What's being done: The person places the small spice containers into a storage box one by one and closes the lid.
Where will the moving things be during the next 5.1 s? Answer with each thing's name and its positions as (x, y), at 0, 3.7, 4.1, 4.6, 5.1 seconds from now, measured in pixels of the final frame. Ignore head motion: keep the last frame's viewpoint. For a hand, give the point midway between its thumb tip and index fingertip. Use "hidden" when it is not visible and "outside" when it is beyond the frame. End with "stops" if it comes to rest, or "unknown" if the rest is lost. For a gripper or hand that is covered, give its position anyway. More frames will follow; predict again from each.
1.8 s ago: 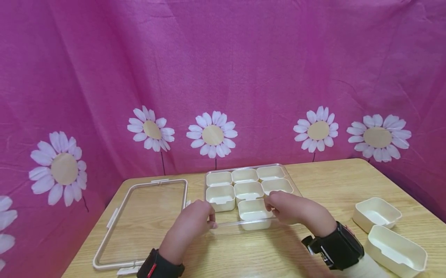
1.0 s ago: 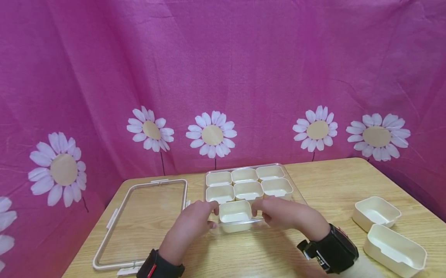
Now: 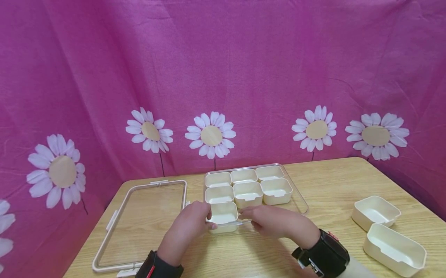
small cream spice container: (376, 213) hidden hidden hidden (320, 195)

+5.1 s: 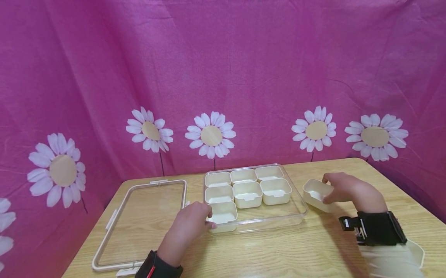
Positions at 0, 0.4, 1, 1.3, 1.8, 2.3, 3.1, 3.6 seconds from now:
small cream spice container: (319, 195) (309, 180) (267, 192) (260, 201) (254, 208) (253, 212) stops
right hand: (323, 190) (311, 179) (276, 194) (269, 201) (265, 208) (266, 210) (267, 209) (262, 208)

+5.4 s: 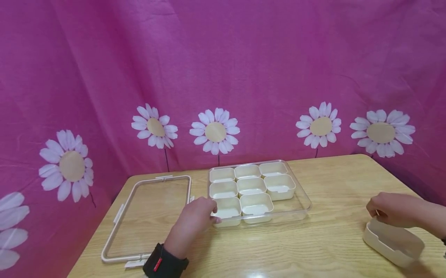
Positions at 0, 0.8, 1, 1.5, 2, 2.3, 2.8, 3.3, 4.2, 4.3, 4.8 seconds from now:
small cream spice container: (393, 242) (342, 214) (340, 212) (328, 207) (322, 202) (322, 203) (328, 196) (312, 175) (290, 183) (291, 183) (289, 190)
right hand: (374, 214) (343, 198) (341, 197) (332, 192) (336, 196) (334, 198) (338, 187) (322, 167) (298, 170) (300, 171) (298, 177)

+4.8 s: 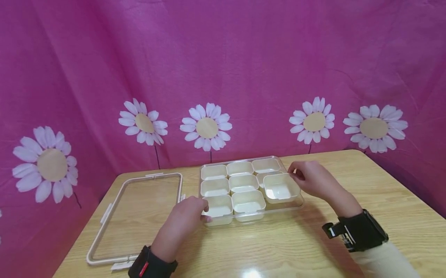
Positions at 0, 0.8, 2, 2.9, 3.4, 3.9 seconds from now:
small cream spice container: (281, 188) (282, 199) (281, 202) (280, 202) (268, 192) (268, 192)
left hand: (212, 215) (212, 214) (212, 215) (212, 215) (212, 212) (208, 198)
right hand: (290, 174) (289, 183) (289, 189) (288, 188) (292, 182) (284, 176)

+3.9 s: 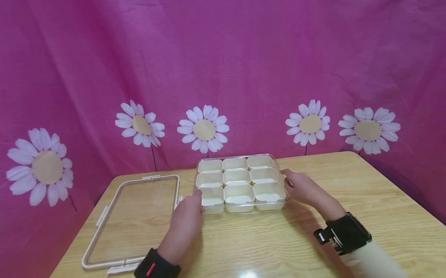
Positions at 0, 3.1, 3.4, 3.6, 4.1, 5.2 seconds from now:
clear lid with white rim and latches: (136, 219) (134, 220) (133, 216) (136, 203) (196, 179) (235, 152)
left hand: (205, 200) (113, 213) (108, 204) (110, 193) (164, 174) (196, 154)
right hand: (281, 177) (173, 220) (173, 214) (180, 202) (229, 169) (276, 144)

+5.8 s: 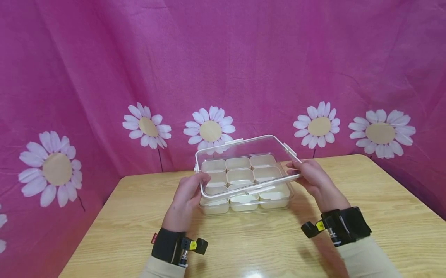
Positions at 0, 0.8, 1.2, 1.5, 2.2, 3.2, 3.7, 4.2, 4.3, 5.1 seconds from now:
clear plastic storage box: (243, 184) (243, 184) (244, 184) (244, 189) stops
clear lid with white rim and latches: (245, 165) (243, 175) (244, 177) (244, 183) (245, 188) stops
left hand: (210, 172) (204, 174) (205, 180) (202, 186) (200, 191) stops
right hand: (287, 163) (289, 181) (290, 183) (291, 189) (294, 194) (284, 179) (285, 183) (286, 179) stops

